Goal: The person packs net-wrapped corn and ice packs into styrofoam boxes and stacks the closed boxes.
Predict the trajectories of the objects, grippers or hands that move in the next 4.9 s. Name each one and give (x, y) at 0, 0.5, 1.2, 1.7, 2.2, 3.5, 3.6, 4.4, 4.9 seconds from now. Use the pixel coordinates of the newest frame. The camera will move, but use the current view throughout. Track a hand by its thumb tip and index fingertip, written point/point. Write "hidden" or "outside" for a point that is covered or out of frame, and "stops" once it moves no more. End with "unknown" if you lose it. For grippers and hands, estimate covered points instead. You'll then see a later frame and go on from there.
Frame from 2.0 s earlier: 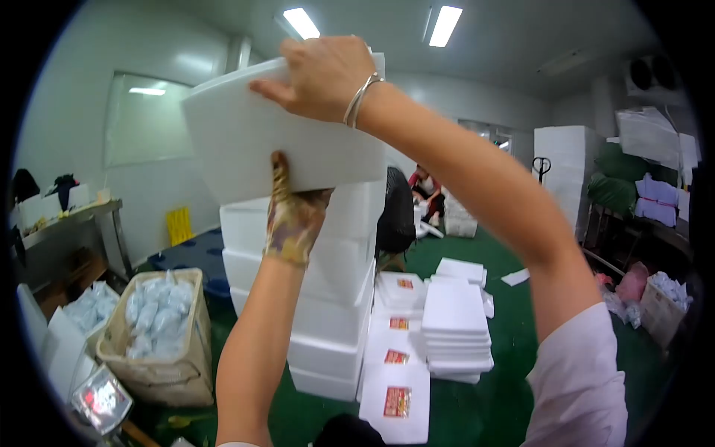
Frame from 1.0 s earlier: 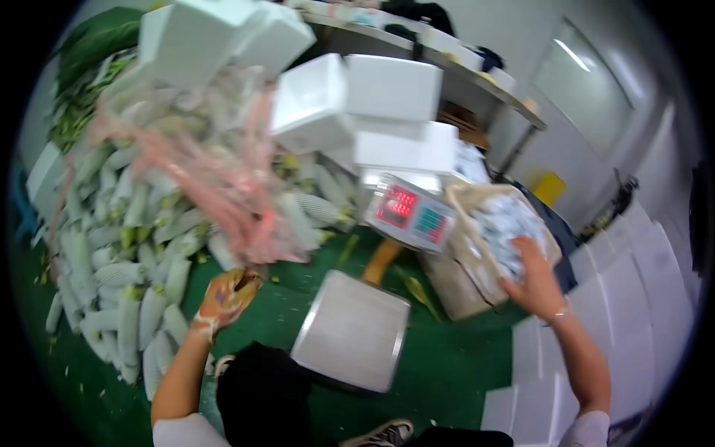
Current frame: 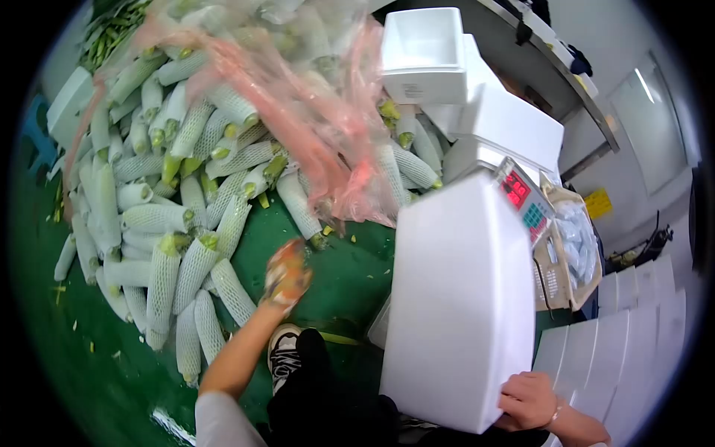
pink plastic sheet: (290, 123) (284, 91) (151, 162) stops
net-wrapped corn cob: (163, 285) (163, 285) (163, 285) (188, 266) (491, 318) hidden hidden hidden hidden
net-wrapped corn cob: (234, 293) (234, 293) (228, 285) (219, 278) (543, 320) hidden hidden hidden hidden
net-wrapped corn cob: (209, 326) (209, 326) (209, 326) (209, 326) hidden (206, 323) (224, 328) (248, 288) (248, 288)
net-wrapped corn cob: (188, 344) (188, 344) (188, 344) (188, 344) hidden (184, 323) (186, 327) (226, 351) (226, 351)
net-wrapped corn cob: hidden hidden hidden hidden hidden (162, 315) (162, 315) (169, 308) (228, 354)
net-wrapped corn cob: hidden hidden hidden hidden hidden (194, 266) (194, 266) (200, 259) (280, 368)
left hand: (309, 268)/(305, 244) (267, 127)/(268, 119) (161, 299)/(138, 277) (181, 286)/(179, 268) (483, 341)/(491, 317) (199, 356)/(173, 329) (193, 358)/(169, 328) (169, 329)/(155, 309) (220, 357)/(224, 348)
right hand: (496, 412)/(496, 400) (466, 394)/(472, 375) (231, 315)/(246, 298) (213, 301)/(215, 284) (514, 352)/(517, 318) (205, 344)/(224, 329) (224, 344)/(237, 329) (206, 280)/(223, 261) (281, 373)/(273, 364)

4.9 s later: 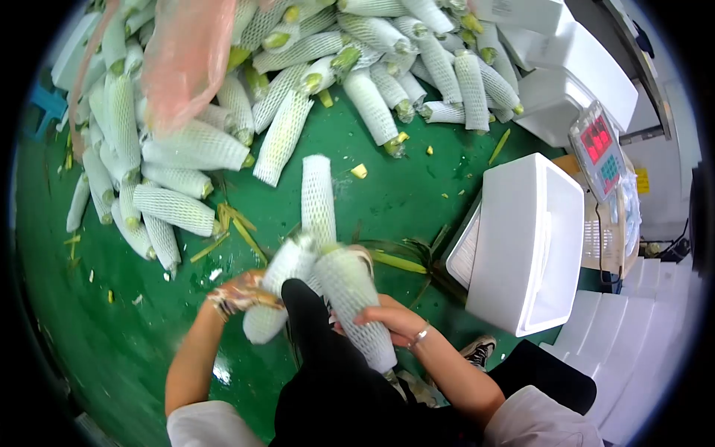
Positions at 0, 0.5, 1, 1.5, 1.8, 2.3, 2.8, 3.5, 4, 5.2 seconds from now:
net-wrapped corn cob: (278, 286) (278, 286) (308, 248) (335, 214) (466, 156) (519, 210) (544, 241) stops
net-wrapped corn cob: (279, 288) (215, 300) (294, 241) (285, 273) (394, 210) (558, 237) (544, 237) stops
net-wrapped corn cob: (355, 307) (321, 275) (373, 221) (346, 267) (509, 221) (584, 252) (582, 233) (578, 223) (577, 228) (618, 285)
net-wrapped corn cob: (201, 148) (201, 148) (201, 148) (201, 148) (201, 148) (201, 148) (201, 148) (195, 164) (369, 249) hidden
left hand: (270, 294)/(273, 281) (211, 322)/(211, 292) (298, 272)/(302, 253) (282, 291)/(286, 280) (420, 239)/(406, 207) (578, 240)/(562, 239) (542, 226)/(552, 197) (191, 166)/(190, 167) (410, 239)/(388, 215) (520, 335)/(536, 316)
right hand: (359, 316)/(343, 301) (337, 292)/(325, 284) (374, 260)/(368, 224) (343, 281)/(334, 250) (499, 251)/(490, 223) (580, 253)/(570, 241) (556, 248)/(585, 227) (574, 242)/(584, 228) (562, 251)/(577, 232) (603, 333)/(606, 303)

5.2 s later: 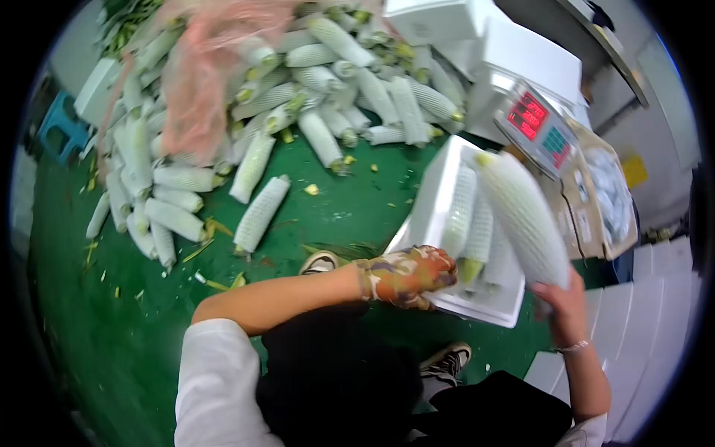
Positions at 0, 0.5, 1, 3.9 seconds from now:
white styrofoam box: (469, 232) (469, 232) (469, 232) (489, 204)
net-wrapped corn cob: (261, 213) (259, 217) (481, 219) (509, 215)
net-wrapped corn cob: (523, 218) (287, 168) (273, 165) hidden
left hand: (431, 302)/(448, 282) (254, 248)/(237, 226) (357, 197)/(357, 162) (490, 202)/(485, 195)
right hand: (537, 287)/(540, 257) (284, 196)/(305, 182) (521, 266)/(529, 216) (602, 230)/(600, 228)

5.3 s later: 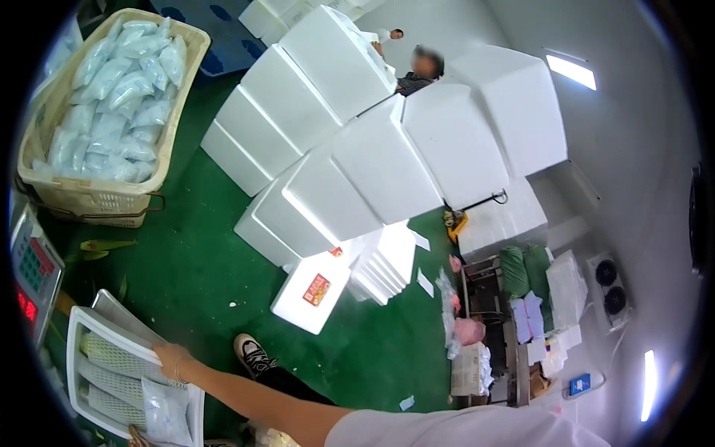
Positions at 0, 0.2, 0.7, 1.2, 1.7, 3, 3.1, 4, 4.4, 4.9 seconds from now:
white styrofoam box: (134, 380) (148, 385) (227, 281) (208, 217) (254, 294) (210, 227) (216, 229) (206, 167) (212, 169) (216, 155)
beige basket of ice packs: (112, 117) (112, 117) (112, 117) (112, 117) (112, 117) (113, 112) (114, 110) (99, 131) (97, 136) (103, 125)
white ice pack: (166, 411) (189, 423) (237, 304) (212, 237) (261, 301) (192, 208) (198, 214) (185, 138) (181, 150) (197, 123)
net-wrapped corn cob: (117, 358) (130, 365) (235, 252) (220, 192) (263, 277) (235, 207) (241, 209) (210, 148) (214, 141) (221, 137)
left hand: (128, 423)/(134, 428) (150, 441)/(147, 441) (181, 300)/(173, 301) (169, 241)/(168, 243) (215, 308)/(204, 315) (79, 207)/(80, 216) (78, 202)/(75, 213) (38, 199)/(40, 206) (30, 205)/(31, 210) (135, 228)/(131, 243)
right hand: (166, 365)/(156, 347) (196, 377)/(186, 361) (275, 275)/(280, 274) (252, 214)/(257, 212) (299, 305)/(306, 306) (263, 234)/(271, 234) (270, 241)/(279, 240) (248, 155)/(247, 149) (247, 137)/(243, 131) (231, 180)/(249, 196)

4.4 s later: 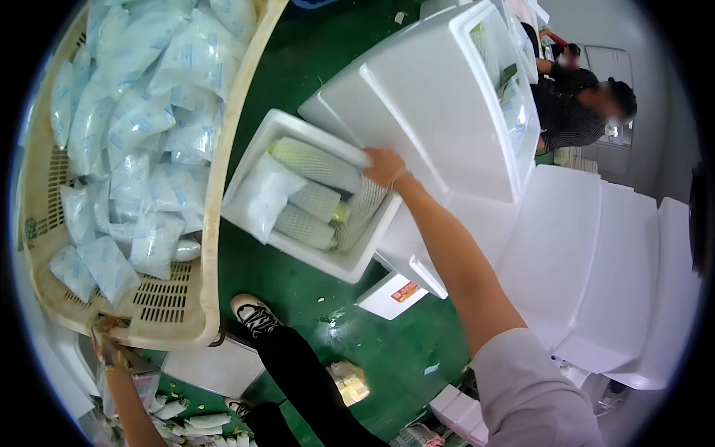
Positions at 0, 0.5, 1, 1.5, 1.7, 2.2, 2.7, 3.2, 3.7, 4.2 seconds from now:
white styrofoam box: (313, 196) (318, 191) (316, 180) (326, 188) stops
digital platform scale: (190, 369) (190, 369) (190, 369) (190, 369) (190, 369) (179, 365) (196, 392) stops
beige basket of ice packs: (140, 168) (139, 177) (139, 177) (139, 177) (139, 177) (139, 177) (139, 177) (116, 175) (135, 168) (112, 171)
white ice pack: (266, 197) (283, 180) (310, 167) (308, 179) stops
net-wrapped corn cob: (316, 164) (326, 162) (343, 166) hidden hidden hidden hidden hidden hidden hidden
left hand: (100, 317)/(103, 314) (232, 340)/(226, 330) (303, 227)/(292, 220) (264, 340)/(269, 336) (243, 415)/(244, 409) (105, 408)/(100, 394) (133, 435)/(124, 420) (96, 339)/(99, 326) (95, 323)/(76, 306) unknown
right hand: (367, 166)/(361, 148) (340, 253)/(361, 252) (341, 242)/(343, 241) (285, 324)/(288, 312) (252, 392)/(252, 383) (210, 323)/(224, 315) (215, 363)/(225, 349) (160, 347)/(154, 332) (209, 307)/(217, 287) (185, 324)/(191, 306)

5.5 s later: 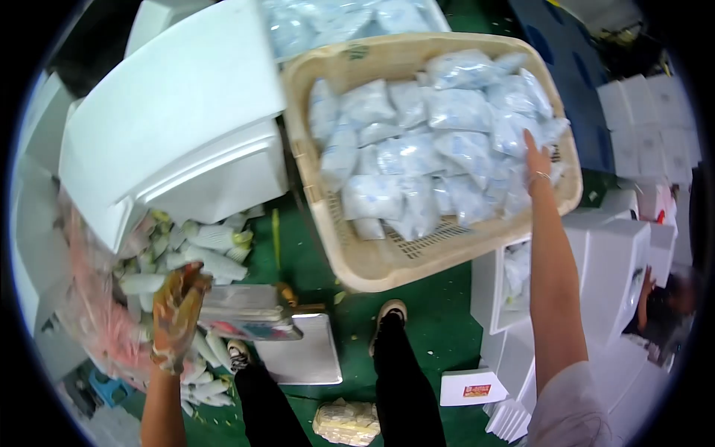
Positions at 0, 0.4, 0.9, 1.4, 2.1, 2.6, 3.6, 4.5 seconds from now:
white ice pack: (514, 134) (335, 130) hidden hidden hidden hidden hidden hidden
white styrofoam box: (173, 117) (173, 117) (158, 86) (523, 388) (275, 367) (258, 365) stops
net-wrapped corn cob: hidden hidden (144, 283) (144, 283) (144, 283) (138, 278) (265, 416) hidden
net-wrapped corn cob: hidden hidden hidden hidden (141, 293) (142, 291) (242, 405) hidden
left hand: (196, 287)/(195, 264) (178, 378)/(174, 364) (197, 432)/(200, 427) (188, 427)/(190, 426) (219, 398)/(217, 392) (128, 307)/(123, 299) (215, 405)/(225, 389) (142, 304)/(130, 299)
right hand: (524, 133)/(542, 148) (335, 176)/(361, 116) (89, 147)/(85, 128) unknown

